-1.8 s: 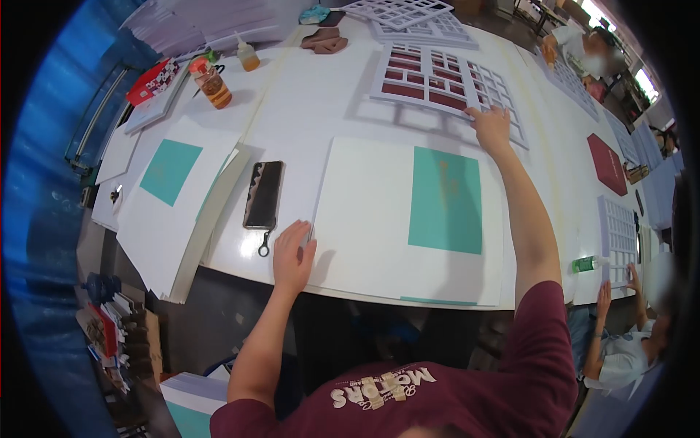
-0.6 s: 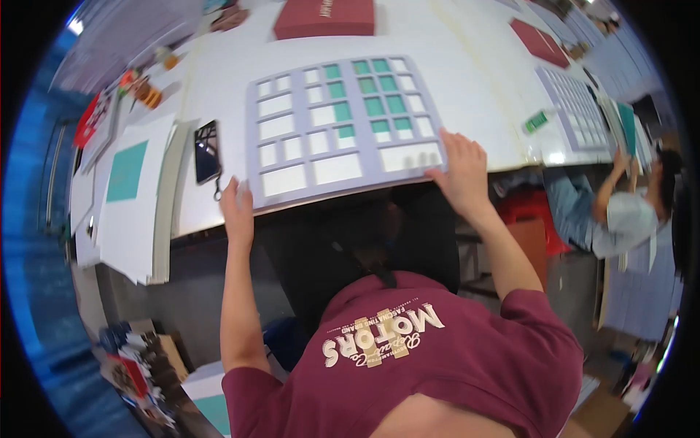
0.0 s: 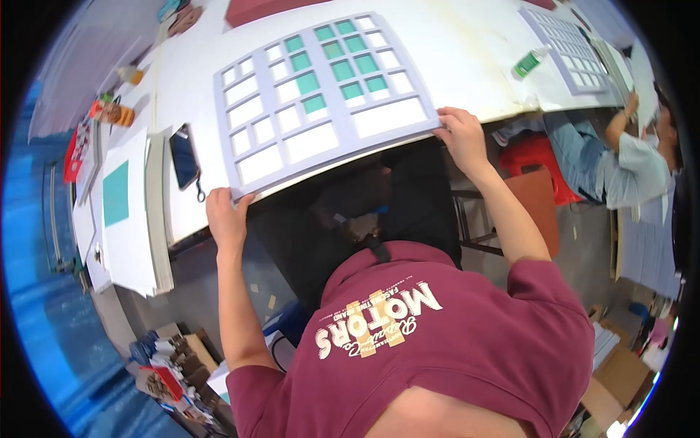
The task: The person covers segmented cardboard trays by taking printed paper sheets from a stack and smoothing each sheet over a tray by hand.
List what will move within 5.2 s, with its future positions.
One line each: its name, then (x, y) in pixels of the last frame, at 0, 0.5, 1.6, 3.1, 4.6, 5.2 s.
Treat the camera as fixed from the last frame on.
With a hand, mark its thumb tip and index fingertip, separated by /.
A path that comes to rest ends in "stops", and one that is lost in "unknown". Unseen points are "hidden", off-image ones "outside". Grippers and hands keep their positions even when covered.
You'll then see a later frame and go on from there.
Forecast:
white paper sheet with teal print: (124, 214) (124, 214) (148, 232) (300, 91) (307, 99) (304, 102)
left hand: (249, 195)/(231, 192) (174, 219)/(153, 221) (157, 299)/(166, 308) (214, 152)/(220, 146) (219, 150)/(223, 145) (224, 155)/(216, 139)
right hand: (438, 132)/(443, 120) (451, 119)/(454, 91) (453, 107)/(457, 89) (432, 112)/(427, 86) (395, 167)/(378, 132) (392, 162)/(374, 133)

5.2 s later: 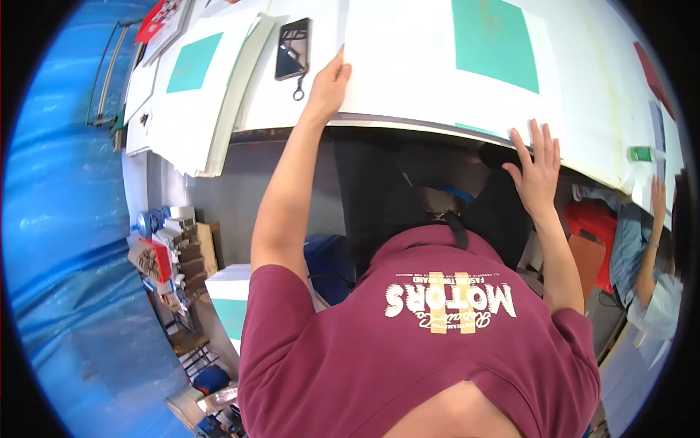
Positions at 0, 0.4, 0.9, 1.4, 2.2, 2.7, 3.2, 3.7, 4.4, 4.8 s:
left hand: (349, 65)/(346, 46) (349, 69)/(347, 49) (349, 73)/(356, 53) (350, 72)/(343, 54) (350, 74)/(344, 49) (347, 74)/(340, 51) (333, 70)/(333, 59) (337, 69)/(334, 62) (337, 71)/(337, 64) (337, 72)/(337, 66)
right hand: (509, 164)/(513, 130) (507, 163)/(513, 129) (507, 169)/(516, 132) (528, 79)/(546, 62) (435, 6)/outside (351, 28)/(351, 2) (435, 156)/(416, 115) (591, 102)/(606, 102) stops

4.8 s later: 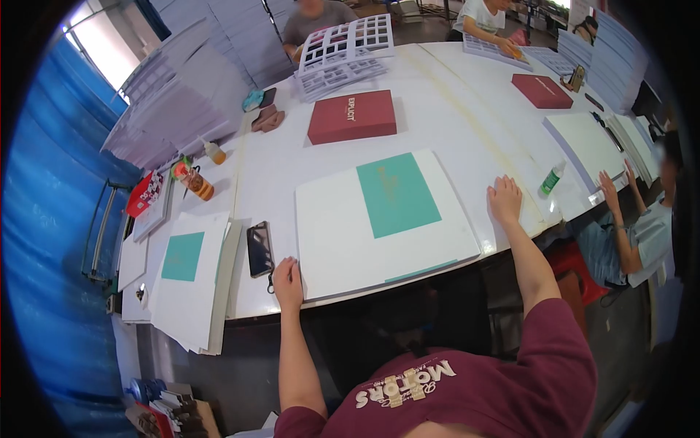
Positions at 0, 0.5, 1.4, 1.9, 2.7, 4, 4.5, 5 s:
lavender segmented cardboard tray: (348, 42) (348, 42) (362, 112) (363, 214) (385, 224) (381, 218) stops
white paper sheet with teal print: (186, 279) (186, 279) (186, 279) (186, 279) (186, 279) (186, 279) (187, 283) (162, 265)
left hand: (295, 267)/(294, 262) (293, 265)/(293, 260) (289, 263)/(289, 259) (280, 264)/(283, 259) (317, 303)/(294, 289) (210, 321)/(201, 321) (203, 332)/(201, 340) (169, 322)/(163, 307)
right hand: (491, 189)/(499, 179) (489, 173)/(497, 163) (397, 129)/(396, 119) (445, 271)/(439, 259) (474, 260)/(488, 235) (503, 217)/(501, 213) (496, 215)/(495, 211) (494, 218)/(494, 214)

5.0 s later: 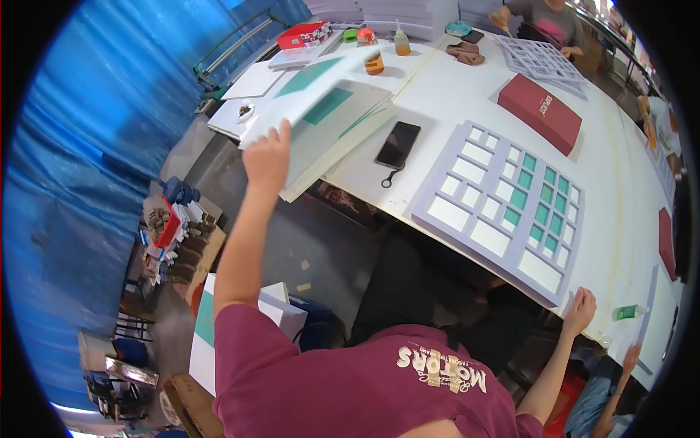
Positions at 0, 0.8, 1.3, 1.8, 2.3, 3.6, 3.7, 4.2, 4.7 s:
white paper sheet with teal print: (301, 93) (323, 125) (504, 172) (517, 193) (513, 199) (506, 204) stops
left hand: (277, 141)/(282, 124) (300, 192)/(297, 183) (411, 184)/(413, 169) (445, 180)/(449, 169) (440, 182)/(444, 171) (439, 183)/(443, 174) (440, 185)/(442, 175) (435, 190)/(438, 170) (433, 190)/(434, 170)
right hand: (582, 291)/(583, 290) (589, 295)/(590, 291) (589, 271)/(581, 258) (565, 295)/(571, 278) (563, 295)/(568, 279) (526, 304)/(541, 280) (526, 304)/(540, 279) (525, 302)/(536, 277) unknown

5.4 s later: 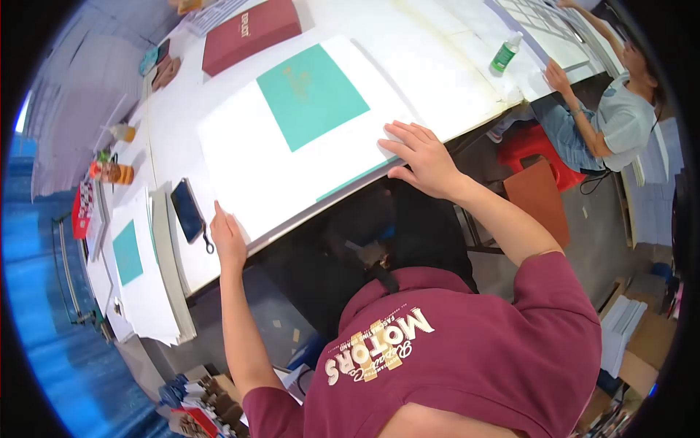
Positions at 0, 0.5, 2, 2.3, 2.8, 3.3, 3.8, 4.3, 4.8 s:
lavender segmented cardboard tray: outside outside outside outside outside outside outside (262, 30) (267, 32)
left hand: (229, 217)/(215, 203) (230, 217)/(220, 197) (229, 220)/(213, 200) (230, 219)/(212, 201) (231, 218)/(216, 201) (231, 217)/(217, 201) (210, 217)/(208, 204) (209, 225)/(212, 213) (210, 225)/(215, 214)
right hand: (390, 177)/(384, 141) (325, 77)/(335, 50) (220, 139)/(215, 115) (204, 154)/(196, 135) (271, 112)/(267, 86) (325, 186)/(309, 150) (256, 218)/(235, 200) (277, 48)/(256, 37) (273, 49)/(262, 48)

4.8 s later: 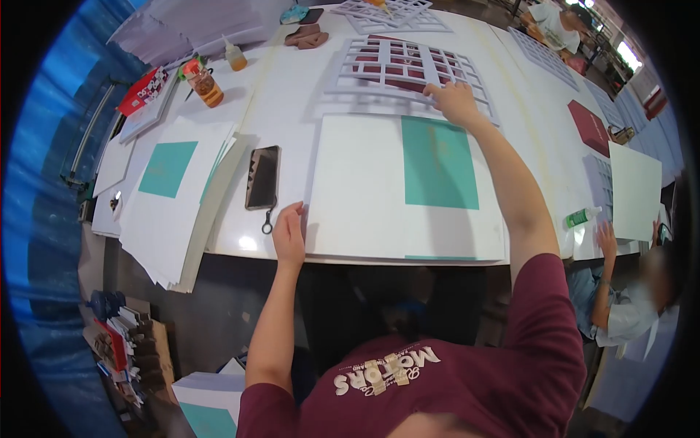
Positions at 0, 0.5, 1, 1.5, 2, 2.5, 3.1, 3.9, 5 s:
lavender segmented cardboard tray: (413, 72) (417, 203) (409, 181) (415, 194) (409, 181) (407, 180) (407, 180) (407, 180) hidden
white paper sheet with teal print: (170, 199) (170, 199) (170, 199) (170, 199) (170, 199) (170, 199) (176, 226) (259, 146) (395, 171)
left hand: (292, 212)/(300, 205) (292, 212)/(296, 203) (289, 212)/(292, 204) (317, 255)/(302, 233) (319, 254)/(304, 254) (192, 248)/(180, 251) (221, 289)/(212, 291) (234, 271)/(232, 252) (315, 205)/(316, 187)
right hand: (438, 105)/(429, 96) (464, 277)/(454, 270) (445, 262)/(434, 244) (501, 267)/(514, 247) (503, 260)/(508, 255) (540, 221)/(537, 212) (533, 220)/(532, 212) (545, 222)/(534, 210) (508, 248)/(509, 233)

